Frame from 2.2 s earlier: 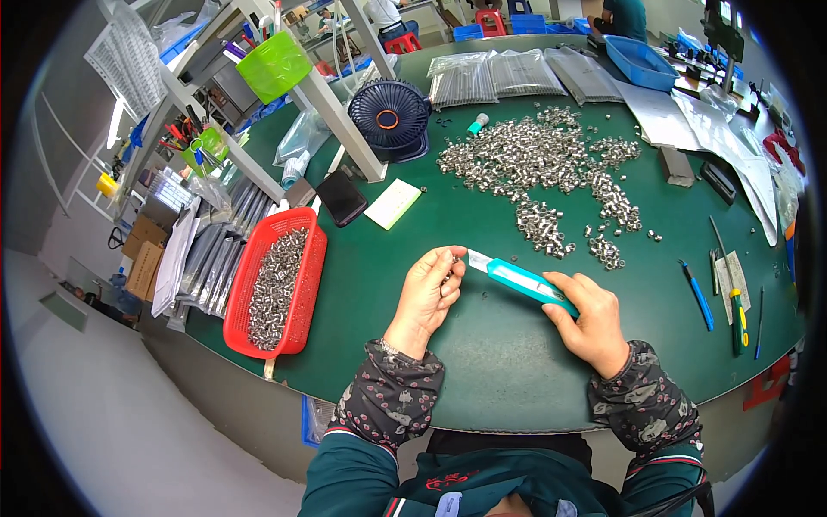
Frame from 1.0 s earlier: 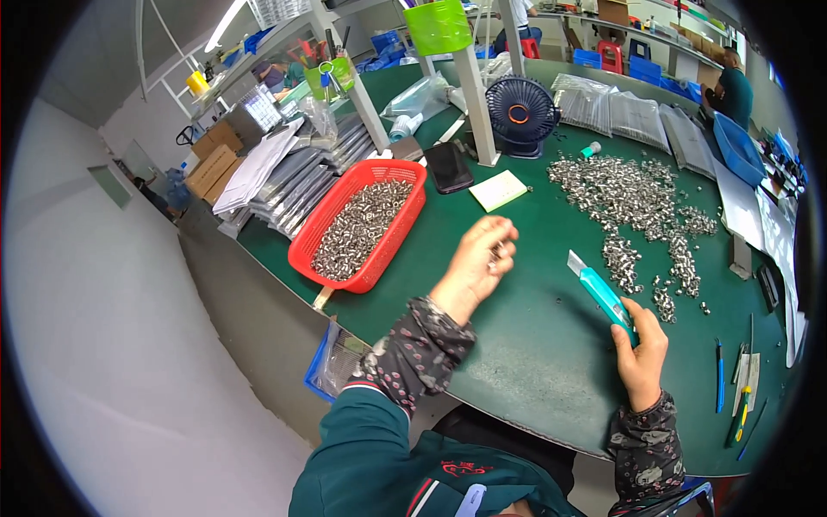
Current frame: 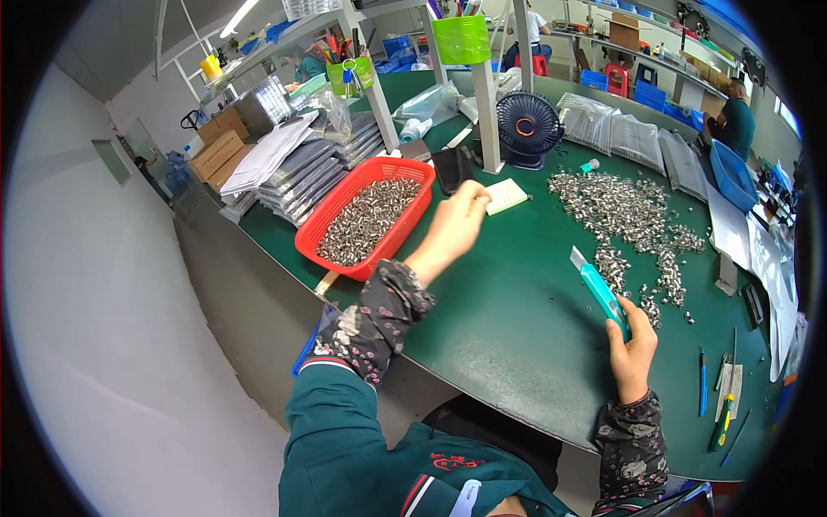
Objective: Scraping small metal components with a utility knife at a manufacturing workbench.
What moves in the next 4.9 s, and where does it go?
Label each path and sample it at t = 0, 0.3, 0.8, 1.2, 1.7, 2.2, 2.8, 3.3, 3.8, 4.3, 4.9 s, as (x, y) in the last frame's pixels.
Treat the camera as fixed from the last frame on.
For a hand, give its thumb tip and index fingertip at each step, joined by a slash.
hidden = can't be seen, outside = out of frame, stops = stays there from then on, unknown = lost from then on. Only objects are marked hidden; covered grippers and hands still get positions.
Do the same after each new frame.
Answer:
teal utility knife: (602, 292) (617, 286) (633, 278) (631, 276) (629, 277) (614, 291) (590, 309) (587, 312) (599, 303) (614, 292) (605, 294)
handful of small metal components: hidden hidden hidden hidden (593, 260) (545, 264) (549, 262) (548, 261) hidden hidden hidden
left hand: (488, 199)/(482, 200) (540, 242)/(531, 242) (572, 267)/(576, 251) (588, 271)/(586, 259) (587, 272)/(585, 265) (553, 257)/(554, 263) (548, 257)/(553, 259) (545, 254)/(552, 258) (554, 252)/(559, 251) (558, 241)/(560, 245) (546, 237)/(551, 244)
right hand: (612, 323)/(622, 300) (623, 318)/(631, 298) (634, 311)/(640, 294) (633, 310)/(639, 294) (631, 311)/(637, 294) (621, 322)/(630, 303) (602, 340)/(613, 313) (600, 341)/(611, 314) (612, 331)/(620, 308) (625, 322)/(633, 300) (617, 326)/(625, 304)

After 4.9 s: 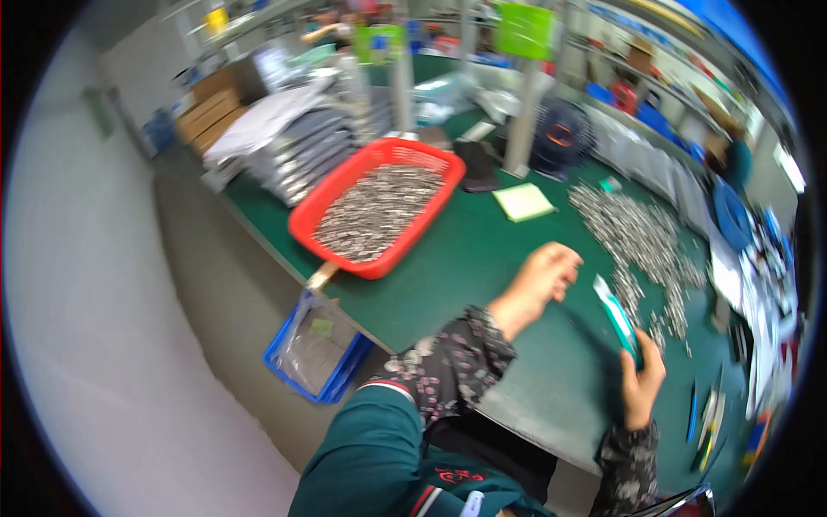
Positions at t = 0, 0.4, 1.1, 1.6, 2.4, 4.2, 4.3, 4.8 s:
teal utility knife: (619, 321) (604, 332) (623, 323) (627, 313) (623, 323) (617, 322) (615, 322) (607, 328)
left hand: (573, 255)/(575, 263) (567, 270)/(570, 279) (563, 264)/(562, 287) (567, 259)/(567, 260) (569, 263)/(570, 264) (558, 267)/(554, 288) (558, 264)/(558, 282) (559, 271)/(563, 272)
right hand: (627, 353)/(638, 333) (611, 361)/(623, 340) (623, 355)/(640, 333) (629, 354)/(635, 322) (632, 359)/(644, 329) (620, 356)/(636, 333) (619, 355)/(635, 333) (612, 359)/(627, 336)

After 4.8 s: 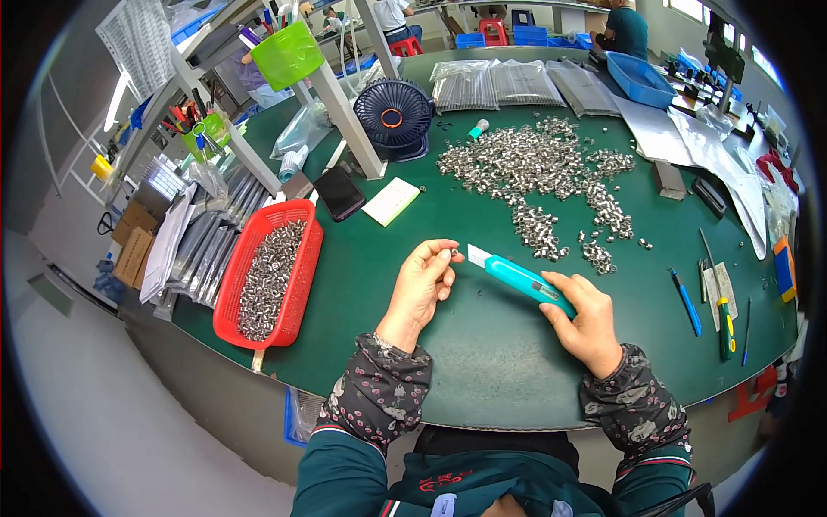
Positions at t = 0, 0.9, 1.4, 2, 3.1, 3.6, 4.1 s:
teal utility knife: (523, 280) (533, 268) (520, 285) (579, 229) (531, 269) (520, 289) (534, 265)
left hand: (447, 250)/(454, 247) (444, 245)/(451, 265) (444, 248)/(455, 254) (447, 235)/(453, 245) (444, 242)/(454, 243) (448, 248)/(457, 251) (442, 242)/(453, 255)
right hand: (547, 308)/(550, 277) (555, 300)/(561, 268) (545, 310)/(547, 281) (590, 268)/(598, 240) (553, 298)/(557, 269) (542, 313)/(542, 284) (557, 295)/(562, 266)

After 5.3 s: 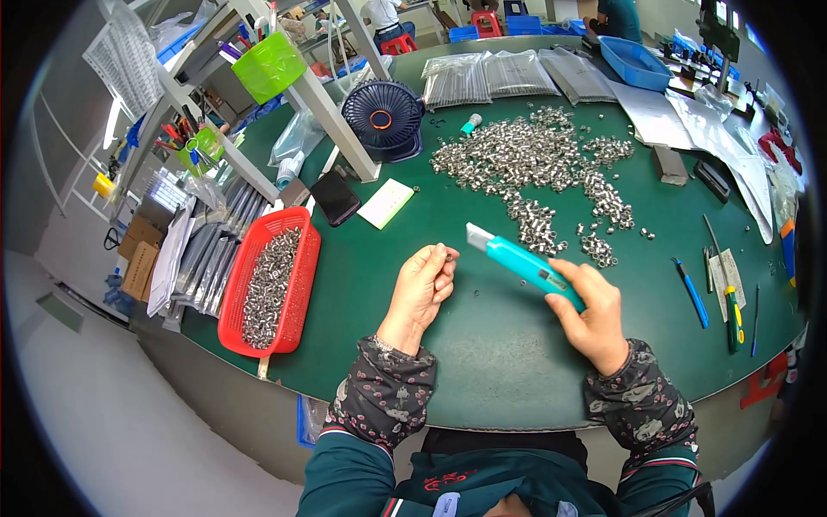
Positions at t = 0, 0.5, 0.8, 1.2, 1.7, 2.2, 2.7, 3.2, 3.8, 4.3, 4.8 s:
teal utility knife: (526, 265) (526, 251) (533, 256) (529, 263) (528, 266) (518, 285) (580, 216) (574, 218) (523, 272) (517, 288) (532, 264)
left hand: (441, 246)/(453, 257) (439, 246)/(451, 252) (441, 246)/(451, 251) (437, 245)/(450, 244) (439, 246)/(447, 247) (442, 245)/(451, 246) (465, 235)/(471, 243) (509, 244)/(504, 236) (436, 251)/(443, 250) (442, 252)/(448, 253) (436, 249)/(448, 258)
right hand: (552, 297)/(557, 266) (564, 292)/(556, 256) (565, 289)/(562, 255) (560, 293)/(559, 261) (557, 296)/(556, 263) (549, 308)/(545, 280) (593, 256)/(595, 233) (587, 258)/(588, 233) (547, 301)/(546, 273) (540, 312)/(538, 290) (556, 294)/(560, 262)

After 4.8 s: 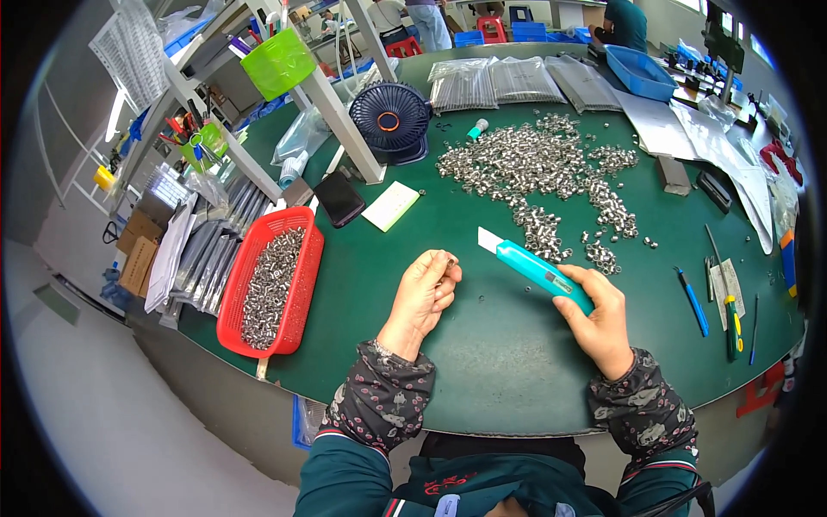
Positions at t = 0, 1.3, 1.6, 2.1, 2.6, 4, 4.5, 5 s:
teal utility knife: (538, 270) (532, 275) (528, 282) (521, 291) (579, 229) (521, 260) (539, 255) (529, 279)
handful of small metal components: (452, 260) (449, 259) (445, 259) (448, 261) (453, 269) (504, 299) (494, 286) (465, 257)
left hand: (442, 252)/(453, 262) (441, 255)/(451, 255) (434, 252)/(449, 255) (435, 252)/(450, 260) (451, 240)/(464, 252) (518, 306)/(520, 289) (505, 294)/(509, 278) (460, 260)/(468, 247)
right hand: (561, 300)/(566, 269) (554, 307)/(558, 278) (550, 309)/(553, 283) (546, 319)/(547, 290) (591, 269)/(594, 244) (527, 306)/(530, 296) (542, 298)/(543, 294) (549, 309)/(553, 290)

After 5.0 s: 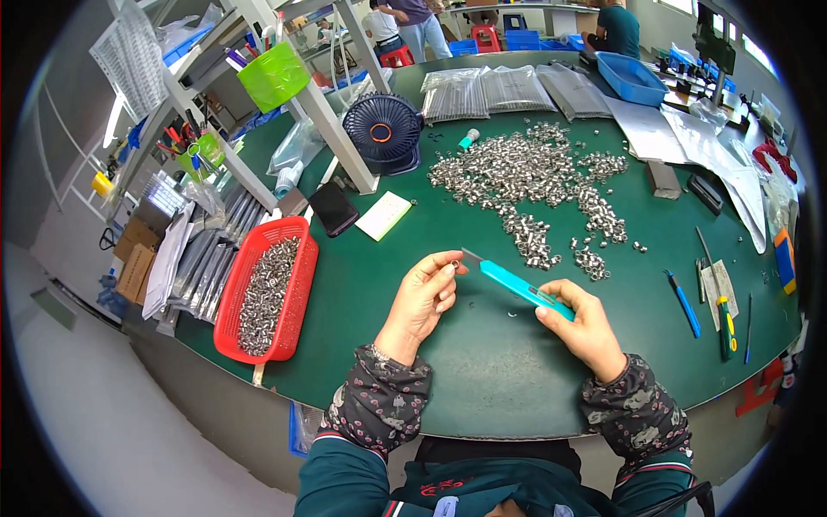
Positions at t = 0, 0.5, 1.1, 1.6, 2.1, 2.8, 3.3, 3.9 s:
teal utility knife: (518, 286) (516, 295) (522, 281) (514, 293) (517, 281) (505, 319) stops
handful of small metal components: (455, 265) (453, 267) (445, 262) (448, 265) (435, 259) hidden hidden hidden
left hand: (451, 267)/(459, 255) (449, 266)/(453, 260) (439, 258)/(447, 254) (443, 264)/(448, 256) (430, 255)/(436, 251) (426, 257)/(423, 256) (419, 260)/(421, 264) (425, 279)/(427, 280)
right hand: (538, 314)/(542, 296) (538, 320)/(538, 305) (544, 309)/(550, 286) (536, 320)/(541, 296) (537, 312)/(546, 284) (529, 338)/(542, 313) outside (592, 63)/(592, 61)

